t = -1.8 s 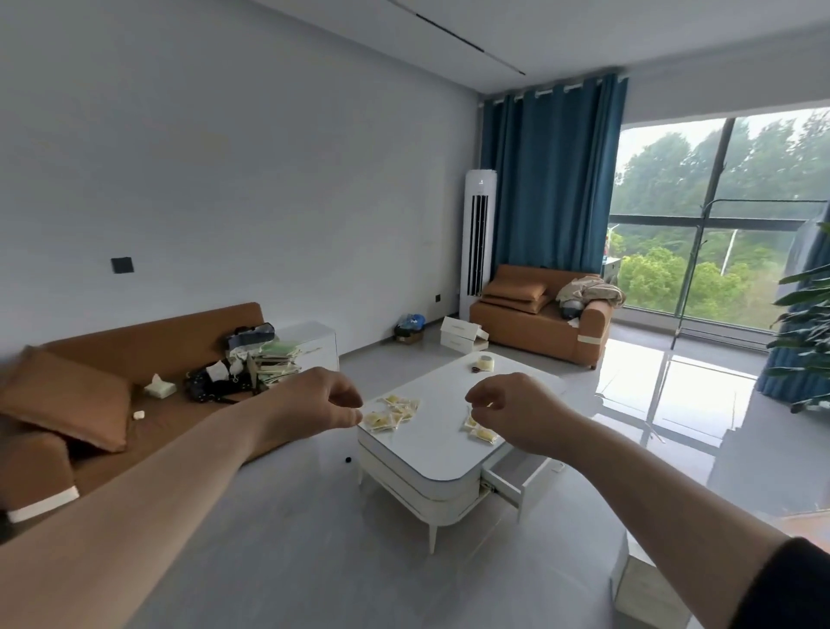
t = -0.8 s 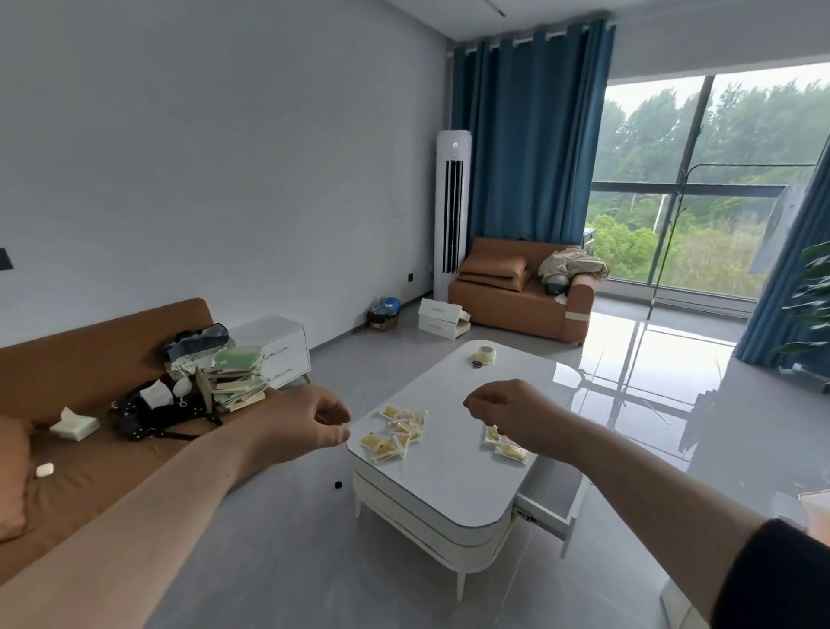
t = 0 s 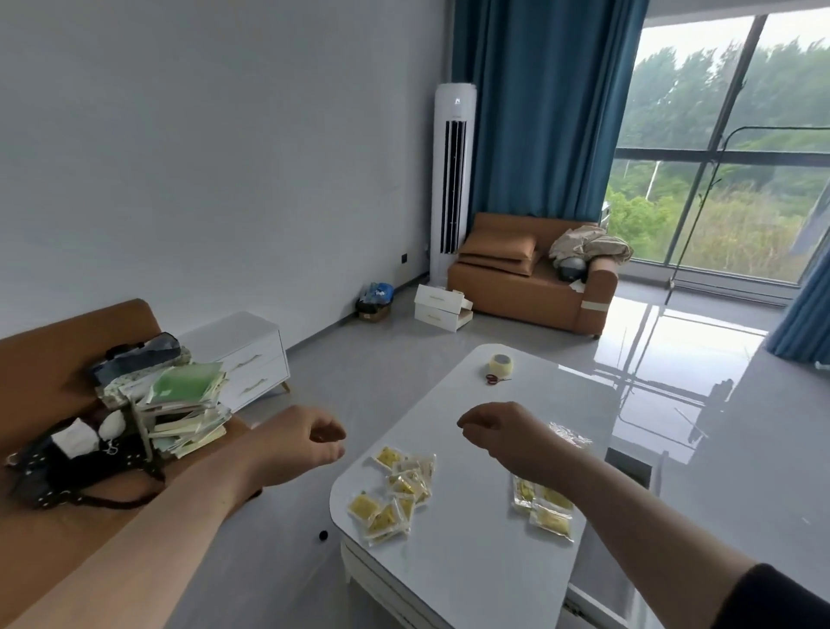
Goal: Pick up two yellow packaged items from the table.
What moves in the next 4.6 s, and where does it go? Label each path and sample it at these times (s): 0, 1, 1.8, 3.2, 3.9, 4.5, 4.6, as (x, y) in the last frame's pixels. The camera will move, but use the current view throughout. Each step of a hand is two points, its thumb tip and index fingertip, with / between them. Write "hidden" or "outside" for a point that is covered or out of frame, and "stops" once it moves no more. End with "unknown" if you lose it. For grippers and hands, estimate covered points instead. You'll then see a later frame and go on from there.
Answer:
yellow patterned packets in clear wrappers: (364, 507) (364, 507) (364, 507) (343, 495) (351, 486) (391, 512) (391, 517)
yellow patterned packets in clear wrappers: (384, 521) (384, 521) (384, 521) (374, 523) (393, 493) (436, 493) (438, 494)
left hand: (343, 451)/(345, 435) (370, 382)/(373, 383) (368, 479)/(380, 473) (346, 492)/(343, 484) (352, 483)/(352, 474) (391, 505)/(393, 503) (392, 510)/(394, 505)
right hand: (465, 427)/(455, 427) (431, 383)/(428, 384) (399, 478)/(396, 477) (375, 516)/(374, 502) (391, 493)/(397, 488) (430, 482)/(434, 488) (432, 484)/(436, 489)

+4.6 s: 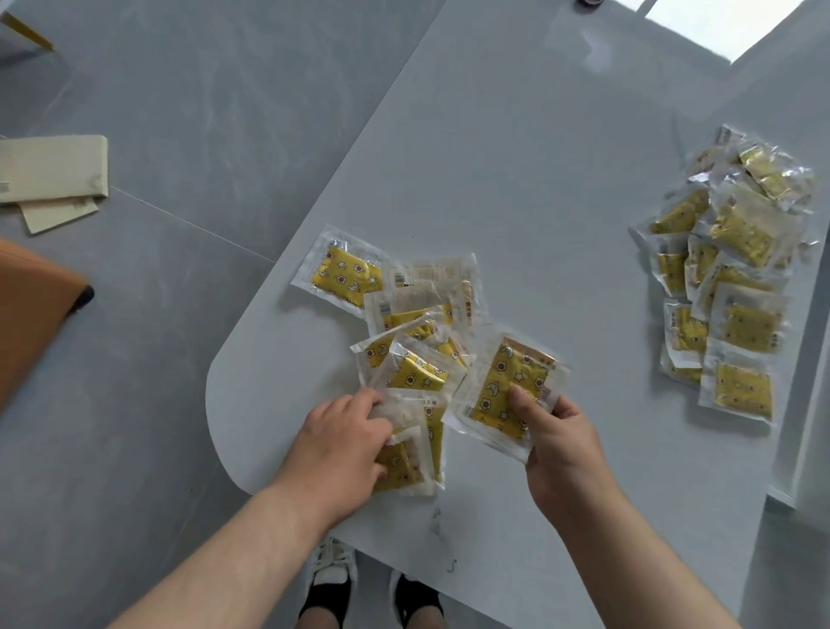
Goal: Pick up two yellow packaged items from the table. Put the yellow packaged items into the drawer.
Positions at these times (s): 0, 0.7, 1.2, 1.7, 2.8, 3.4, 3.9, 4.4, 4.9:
yellow patterned packets in clear wrappers: (393, 458) (313, 496) (285, 461) (265, 453) (129, 448) hidden hidden hidden hidden
yellow patterned packets in clear wrappers: (511, 389) (449, 441) (417, 445) (420, 447) (490, 410) hidden hidden hidden hidden
left hand: (395, 456)/(395, 428) (311, 499)/(312, 478) (286, 454)/(287, 438) (263, 446)/(268, 427) (125, 435)/(174, 360) unknown
right hand: (508, 392)/(505, 380) (449, 445)/(450, 436) (415, 437)/(436, 433) (418, 450)/(421, 453) (486, 416)/(496, 376) unknown

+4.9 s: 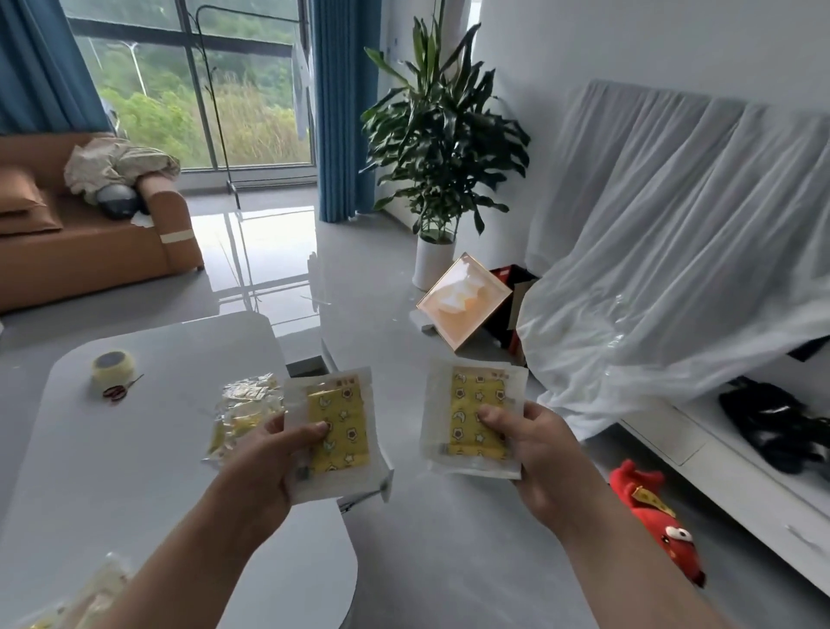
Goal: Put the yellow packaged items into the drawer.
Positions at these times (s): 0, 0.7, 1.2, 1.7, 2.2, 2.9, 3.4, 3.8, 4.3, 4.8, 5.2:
yellow patterned packets in clear wrappers: (335, 433) (469, 325) (486, 276) (431, 232) (384, 217) (383, 221) (370, 267) (340, 313) (333, 361) (320, 425) (327, 449)
yellow patterned packets in clear wrappers: (476, 416) (565, 312) (560, 268) (484, 225) (428, 205) (386, 199) (350, 238) (325, 273) (315, 326) (311, 403) (320, 422)
left hand: (328, 433)/(338, 412) (470, 321)/(463, 317) (486, 274)/(482, 271) (439, 223)/(423, 235) (383, 214)/(381, 213) (386, 217)/(371, 221) (374, 263)/(360, 270) (341, 316)/(333, 311) (335, 363)/(328, 362) (320, 422)/(311, 429) (322, 452)/(323, 447)
right hand: (480, 411)/(470, 399) (568, 310)/(561, 304) (563, 264)/(556, 262) (486, 221)/(481, 222) (429, 202)/(424, 203) (387, 197)/(382, 199) (353, 235)/(346, 240) (327, 270)/(321, 274) (316, 323)/(313, 329) (313, 398)/(304, 409) (321, 417)/(312, 430)

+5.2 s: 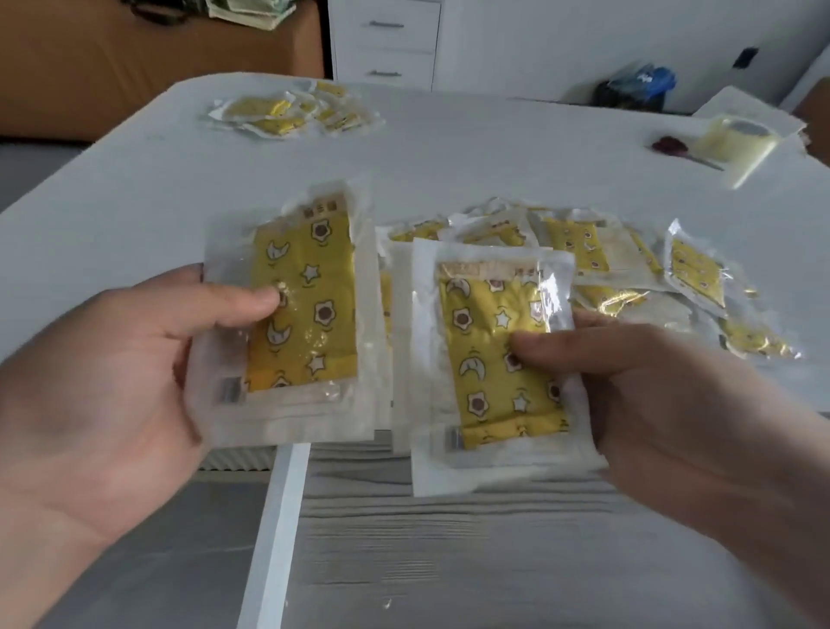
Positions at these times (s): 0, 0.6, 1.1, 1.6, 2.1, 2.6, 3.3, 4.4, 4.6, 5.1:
yellow patterned packets in clear wrappers: (297, 315) (371, 505) (370, 478) (384, 496) (381, 499) (373, 492) (359, 489) stops
yellow patterned packets in clear wrappers: (499, 363) (494, 509) (457, 486) (452, 487) (447, 492) (432, 486) stops
left hand: (286, 279)/(299, 271) (381, 495)/(335, 443) (352, 473)/(339, 458) (379, 478)/(345, 401) (385, 551)/(412, 481) (363, 529)/(384, 482) (363, 519)/(369, 472) (370, 539)/(396, 469) (411, 574)/(425, 514) (473, 621)/(480, 557)
right hand: (521, 359)/(464, 324) (499, 515)/(478, 497) (455, 487)/(455, 475) (453, 466)/(482, 486) (451, 562)/(439, 466) (454, 535)/(429, 461) (442, 514)/(435, 453) (487, 536)/(460, 456) (589, 542)/(542, 475) (648, 594)/(627, 554)

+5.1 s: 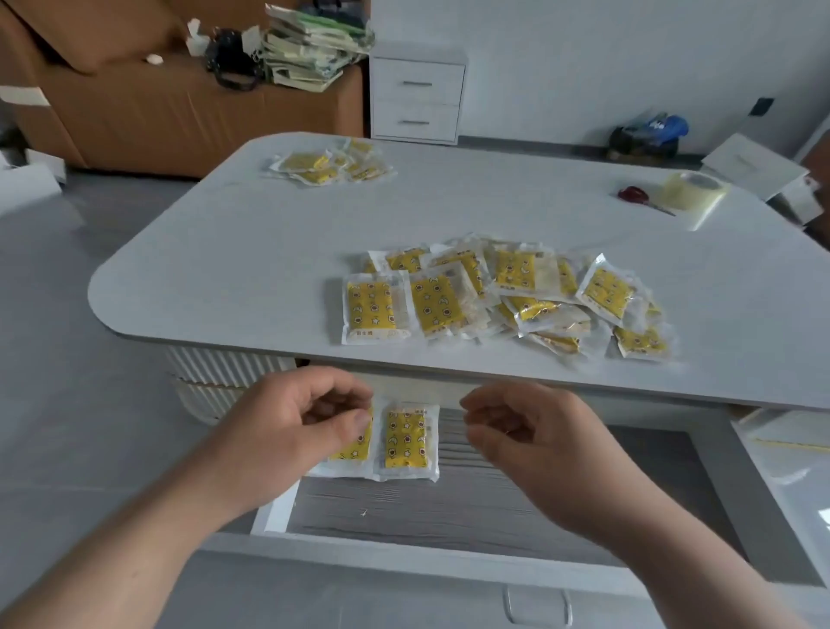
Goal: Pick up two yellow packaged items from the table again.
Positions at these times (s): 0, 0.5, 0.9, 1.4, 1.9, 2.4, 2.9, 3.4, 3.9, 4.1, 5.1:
left hand: (373, 426)/(381, 403) (334, 311)/(356, 284) outside unknown
right hand: (463, 432)/(453, 411) (456, 323)/(447, 293) outside unknown

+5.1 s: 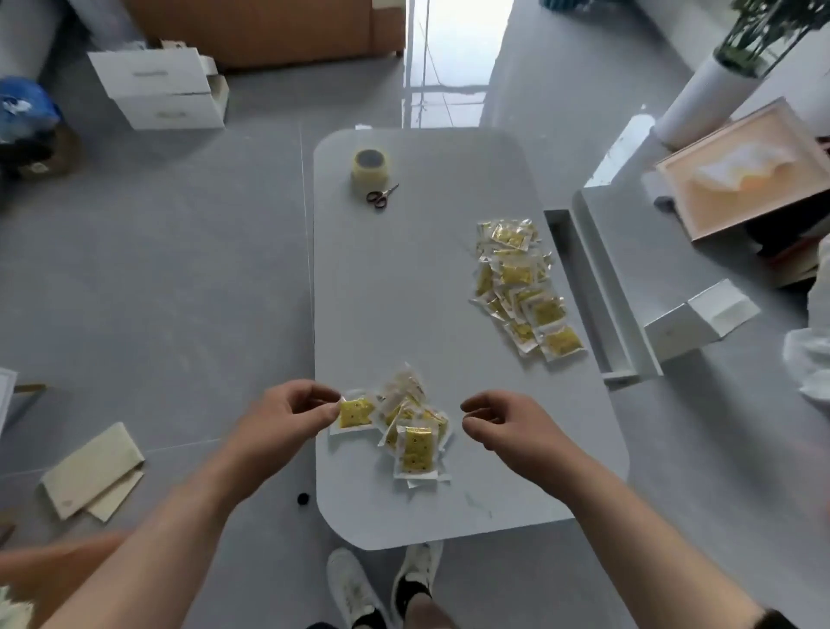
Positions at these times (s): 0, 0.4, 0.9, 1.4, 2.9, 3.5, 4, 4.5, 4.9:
yellow patterned packets in clear wrappers: (354, 412) (354, 412) (358, 413) (357, 412) (421, 433) (434, 436) (357, 427) (338, 438) (334, 436)
yellow patterned packets in clear wrappers: (416, 451) (416, 451) (417, 452) (423, 452) (494, 470) (491, 468) (436, 464) (413, 461) (419, 461)
left hand: (344, 411)/(344, 402) (368, 422)/(373, 416) (362, 418)/(358, 398) (362, 426)/(351, 400) (440, 443)/(426, 425) (434, 441)/(438, 425) (365, 426)/(363, 420) (346, 436)/(343, 428) (348, 442)/(336, 429)
right hand: (463, 423)/(457, 412) (438, 440)/(439, 431) (412, 446)/(444, 445) (417, 450)/(441, 442) (492, 469)/(491, 461) (490, 467)/(490, 461) (441, 460)/(442, 467) (414, 454)/(433, 449) (417, 460)/(418, 453)

